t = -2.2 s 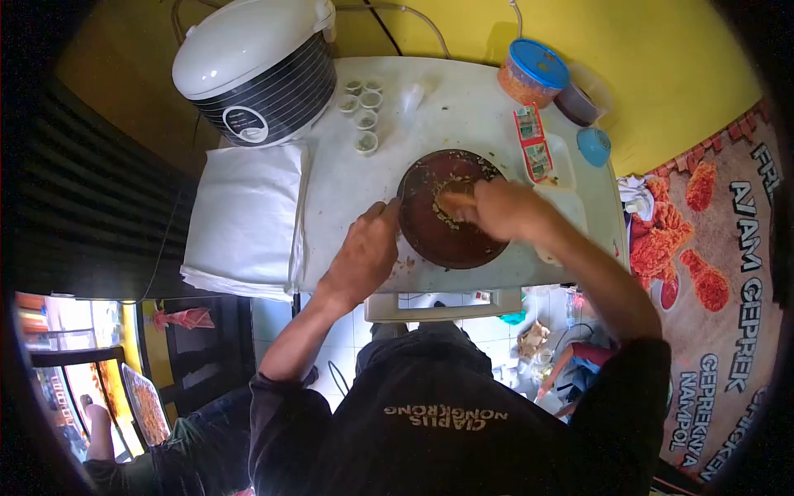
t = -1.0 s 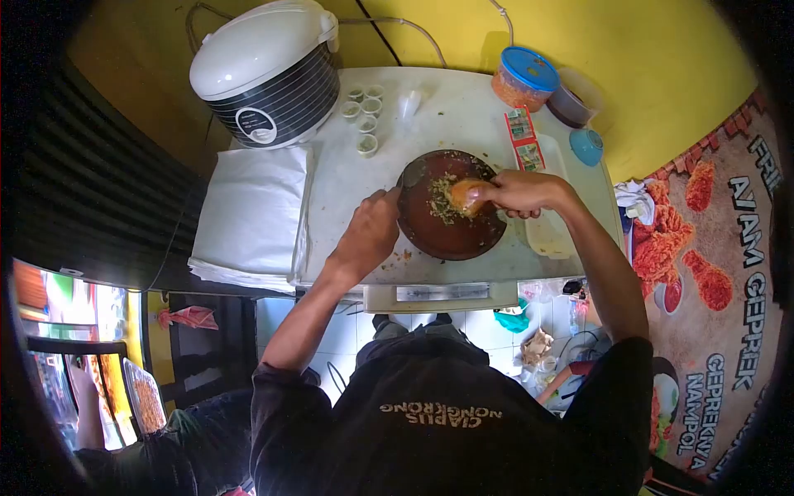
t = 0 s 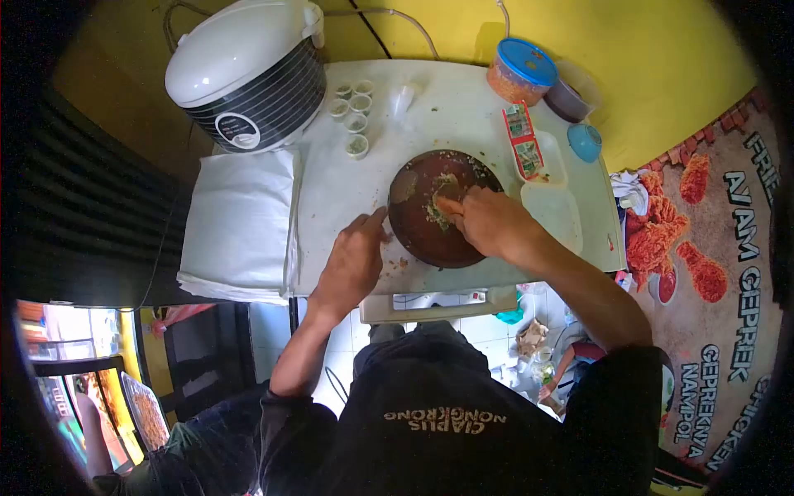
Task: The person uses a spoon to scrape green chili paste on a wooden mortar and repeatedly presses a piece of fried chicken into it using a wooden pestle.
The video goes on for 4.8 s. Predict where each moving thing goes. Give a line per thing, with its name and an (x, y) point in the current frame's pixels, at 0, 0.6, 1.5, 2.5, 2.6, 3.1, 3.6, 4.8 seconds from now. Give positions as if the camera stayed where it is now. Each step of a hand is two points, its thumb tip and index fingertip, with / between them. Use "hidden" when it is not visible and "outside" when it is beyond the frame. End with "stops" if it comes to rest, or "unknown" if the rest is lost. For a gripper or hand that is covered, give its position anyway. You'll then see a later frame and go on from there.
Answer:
wooden pestle: (450, 205) (439, 207) (470, 169) (471, 169) (462, 189) (474, 168) (465, 179) (462, 222)
metal spoon: (398, 193) (400, 202) (409, 181) (421, 189) (411, 189) (418, 181) (410, 183) (428, 216)
left hand: (368, 235)/(387, 205) (368, 239)/(387, 212) (377, 223)/(400, 197) (401, 231)/(412, 203) (392, 234)/(400, 205) (397, 221)/(406, 196) (385, 220)/(398, 195) (401, 256)/(416, 224)
right hand: (447, 208)/(469, 208) (430, 216)/(444, 214) (472, 169)/(498, 179) (478, 171)/(501, 175) (469, 185)/(488, 187) (483, 172)/(501, 183) (473, 184)/(489, 200) (468, 230)/(489, 233)

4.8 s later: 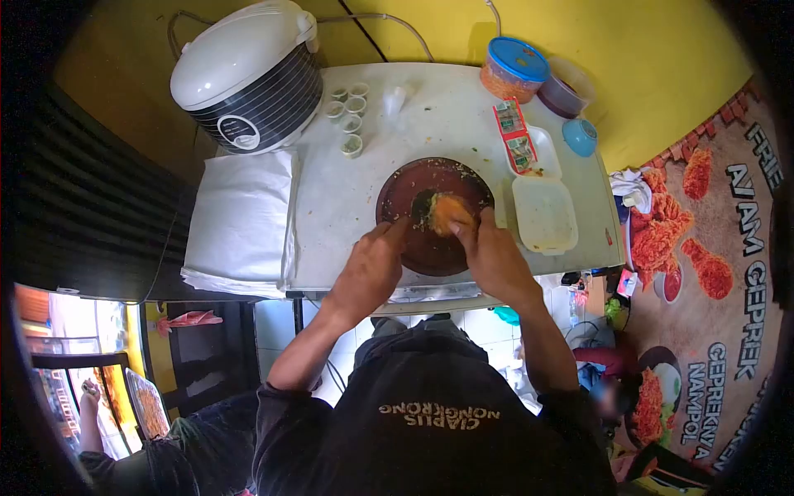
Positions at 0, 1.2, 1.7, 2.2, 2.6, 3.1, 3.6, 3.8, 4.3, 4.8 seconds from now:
wooden pestle: (452, 215) (481, 194) (441, 210) (438, 212) (446, 191) (445, 193) (431, 214) stops
metal spoon: (417, 208) (411, 205) (392, 196) (391, 199) (395, 199) (394, 199) (392, 200) (391, 200) (388, 193) (377, 197)
left hand: (391, 248)/(405, 217) (383, 252)/(401, 217) (365, 248)/(378, 213) (364, 253)/(377, 215) (365, 249)/(382, 216) (364, 246)/(378, 211) (357, 243)/(379, 209) (360, 246)/(379, 214) (359, 235)/(381, 203) (350, 245)/(364, 207)
right hand: (457, 222)/(480, 226) (482, 203)/(507, 212) (449, 217)/(470, 203) (447, 219)/(471, 203) (445, 206)/(477, 211) (447, 205)/(473, 199) (437, 224)/(448, 215) (438, 215)/(454, 207) (434, 223)/(433, 209) (426, 229)/(452, 220)

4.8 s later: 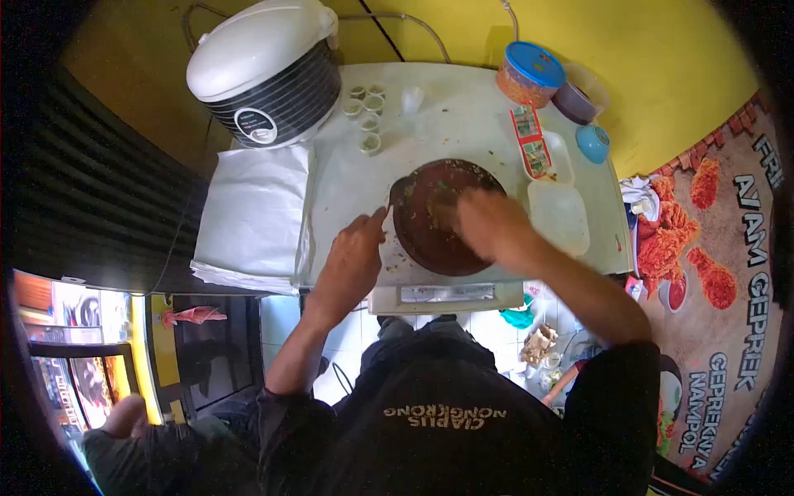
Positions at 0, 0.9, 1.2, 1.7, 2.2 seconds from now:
wooden pestle: (447, 211) (464, 216) (456, 208) (451, 198) (455, 208)
metal spoon: (397, 196) (420, 199) (416, 201) stops
left hand: (368, 243)/(383, 206) (388, 250)/(406, 213) (386, 251)/(405, 216) (383, 250)/(399, 217) (380, 249)/(401, 218)
right hand: (443, 230)/(468, 221) (471, 221)/(492, 228) (458, 229)/(459, 225) (454, 207)/(478, 201) (456, 218)/(474, 214)

